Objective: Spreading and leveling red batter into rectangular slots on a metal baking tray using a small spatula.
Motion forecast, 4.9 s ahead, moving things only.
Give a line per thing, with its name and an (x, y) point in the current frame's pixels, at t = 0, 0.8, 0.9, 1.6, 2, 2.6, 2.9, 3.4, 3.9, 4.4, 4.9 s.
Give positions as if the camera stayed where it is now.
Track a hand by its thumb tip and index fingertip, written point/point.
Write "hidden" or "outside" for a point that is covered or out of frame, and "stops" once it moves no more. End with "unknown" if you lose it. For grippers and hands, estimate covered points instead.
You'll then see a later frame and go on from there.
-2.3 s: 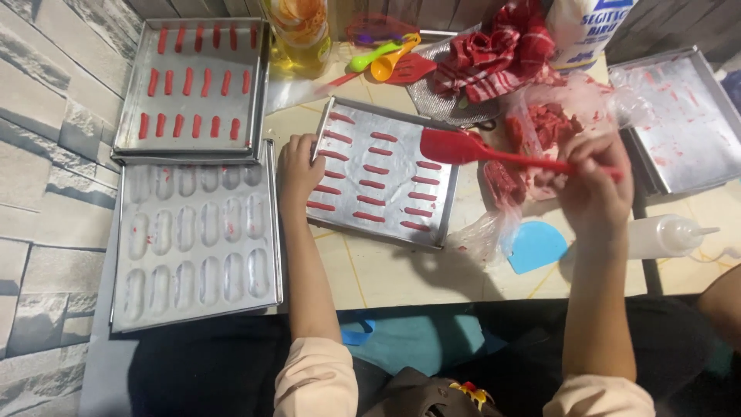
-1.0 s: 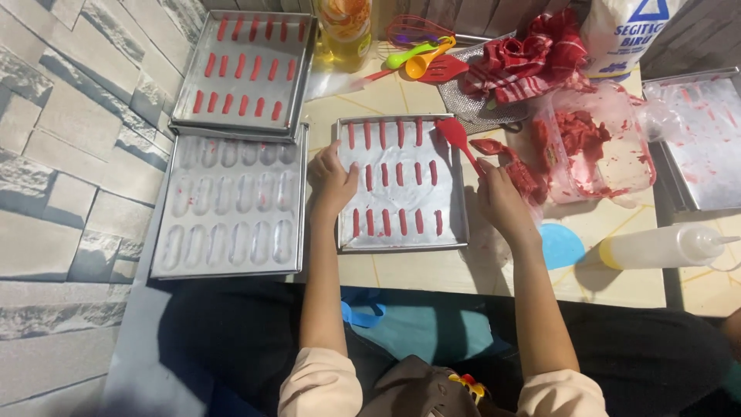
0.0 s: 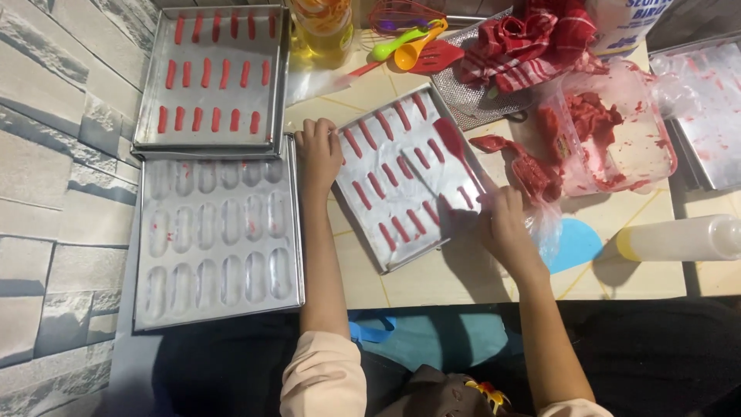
red silicone spatula: (470, 171) (455, 177) (453, 178) (481, 157) (472, 118) (440, 107) (442, 111) (458, 118) (477, 157) stops
right hand: (489, 209)/(478, 185) (473, 210)/(463, 195) (473, 209)/(461, 193) (501, 207)/(492, 189) (489, 121)/(485, 117) (443, 85)/(450, 90) (450, 88)/(454, 92) (476, 113)/(473, 111) (485, 154)/(486, 152) (484, 155)/(485, 149) (488, 158)/(489, 146)

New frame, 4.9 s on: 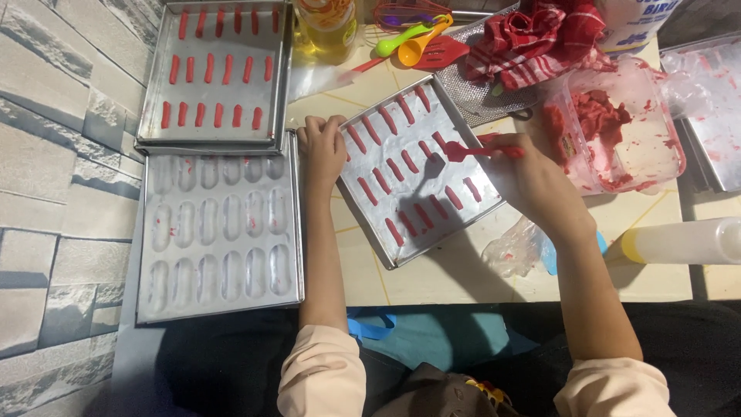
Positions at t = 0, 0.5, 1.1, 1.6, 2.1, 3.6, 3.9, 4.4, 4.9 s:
red silicone spatula: (480, 152) (459, 126) (450, 114) (446, 111) (445, 107) (446, 128) (437, 126) (427, 122) (415, 124)
right hand: (493, 155)/(494, 143) (472, 121)/(475, 112) (460, 99)/(464, 99) (446, 91)/(457, 88) (452, 90)/(458, 85) (450, 115)/(463, 108) (448, 114)/(457, 109) (437, 109)/(446, 104) (425, 108)/(432, 104)

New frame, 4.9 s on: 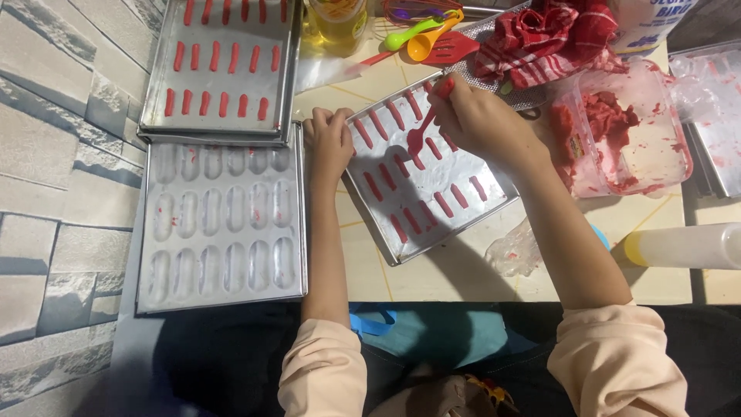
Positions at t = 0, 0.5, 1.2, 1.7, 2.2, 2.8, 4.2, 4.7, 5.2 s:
red silicone spatula: (427, 119) (428, 124) (432, 137) (442, 148) (435, 139) (419, 143) (465, 191) (459, 183) (459, 184)
right hand: (438, 103)/(446, 100) (438, 127)/(434, 119) (442, 148)/(440, 135) (454, 145)/(457, 134) (442, 136)/(452, 126) (426, 130)/(432, 127) (481, 204)/(482, 192) (475, 194)/(475, 183) (475, 191)/(472, 179)

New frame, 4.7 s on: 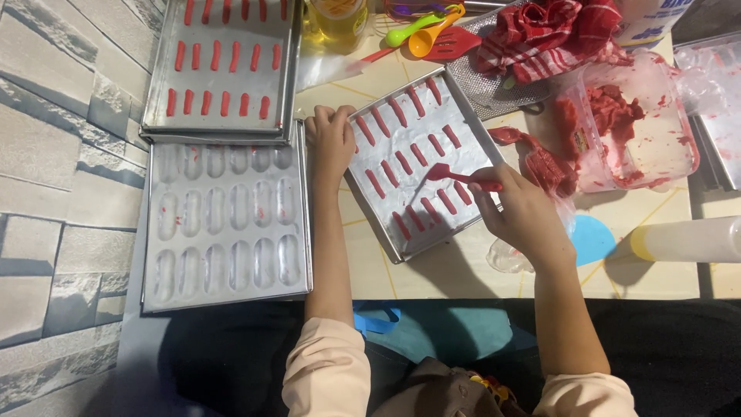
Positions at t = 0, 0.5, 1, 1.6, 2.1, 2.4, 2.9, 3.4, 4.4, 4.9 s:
red silicone spatula: (462, 178) (461, 179) (438, 184) (431, 162) (442, 195) (456, 203) (434, 169) (433, 173) (444, 183) (407, 173)
right hand: (478, 189)/(478, 178) (478, 186)/(475, 174) (453, 196)/(451, 186) (446, 181)/(444, 163) (463, 222)/(462, 212) (478, 221)/(474, 211) (451, 189)/(449, 181) (447, 191)/(444, 179) (466, 203)/(463, 189) (428, 195)/(425, 183)

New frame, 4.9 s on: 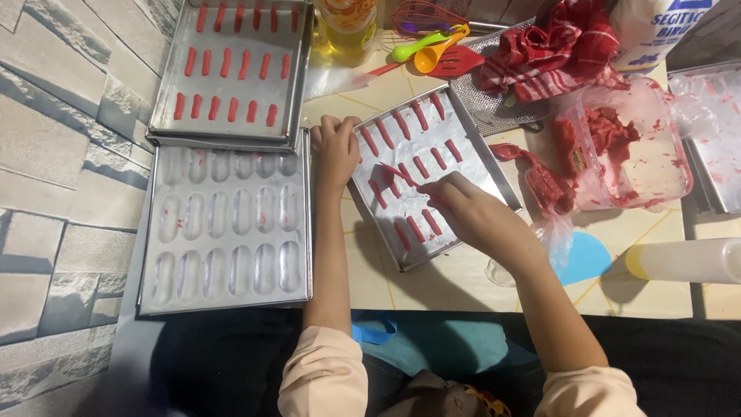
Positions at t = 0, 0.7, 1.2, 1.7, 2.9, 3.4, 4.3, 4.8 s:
red silicone spatula: (413, 183) (399, 149) (402, 161) (407, 175) (415, 177) (423, 175) (425, 215) (442, 207)
right hand: (433, 205)/(431, 193) (408, 149)/(405, 141) (415, 163)/(414, 155) (424, 186)/(417, 173) (429, 189)/(423, 176) (438, 198)/(433, 186) (441, 230)/(437, 223) (455, 211)/(451, 210)

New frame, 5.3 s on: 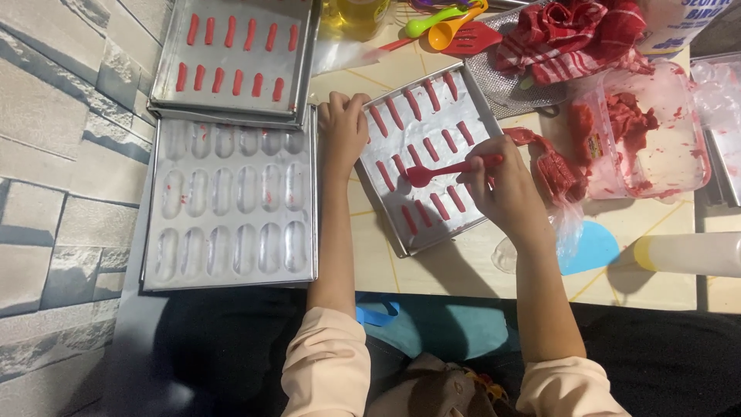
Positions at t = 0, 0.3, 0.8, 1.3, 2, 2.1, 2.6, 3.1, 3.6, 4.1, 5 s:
red silicone spatula: (453, 169) (454, 166) (441, 169) (443, 171) (448, 168) (437, 176) (423, 164) (418, 167) (459, 204) (530, 236) (571, 198)
left hand: (360, 113)/(366, 107) (360, 112)/(366, 107) (361, 114)/(366, 106) (359, 113)/(366, 106) (359, 113)/(366, 106) (360, 113)/(365, 106) (359, 112)/(366, 106) (360, 112)/(367, 105) (360, 112)/(366, 104) (361, 128)/(351, 108) (351, 134)/(345, 118)
right hand: (471, 160)/(471, 157) (470, 159)/(470, 152) (452, 166)/(455, 158) (454, 165)/(457, 160) (462, 162)/(463, 153) (450, 168)/(455, 166) (435, 169)/(438, 155) (429, 171)/(432, 155) (478, 209)/(479, 199) (571, 244)/(564, 232) (602, 219)/(596, 202)

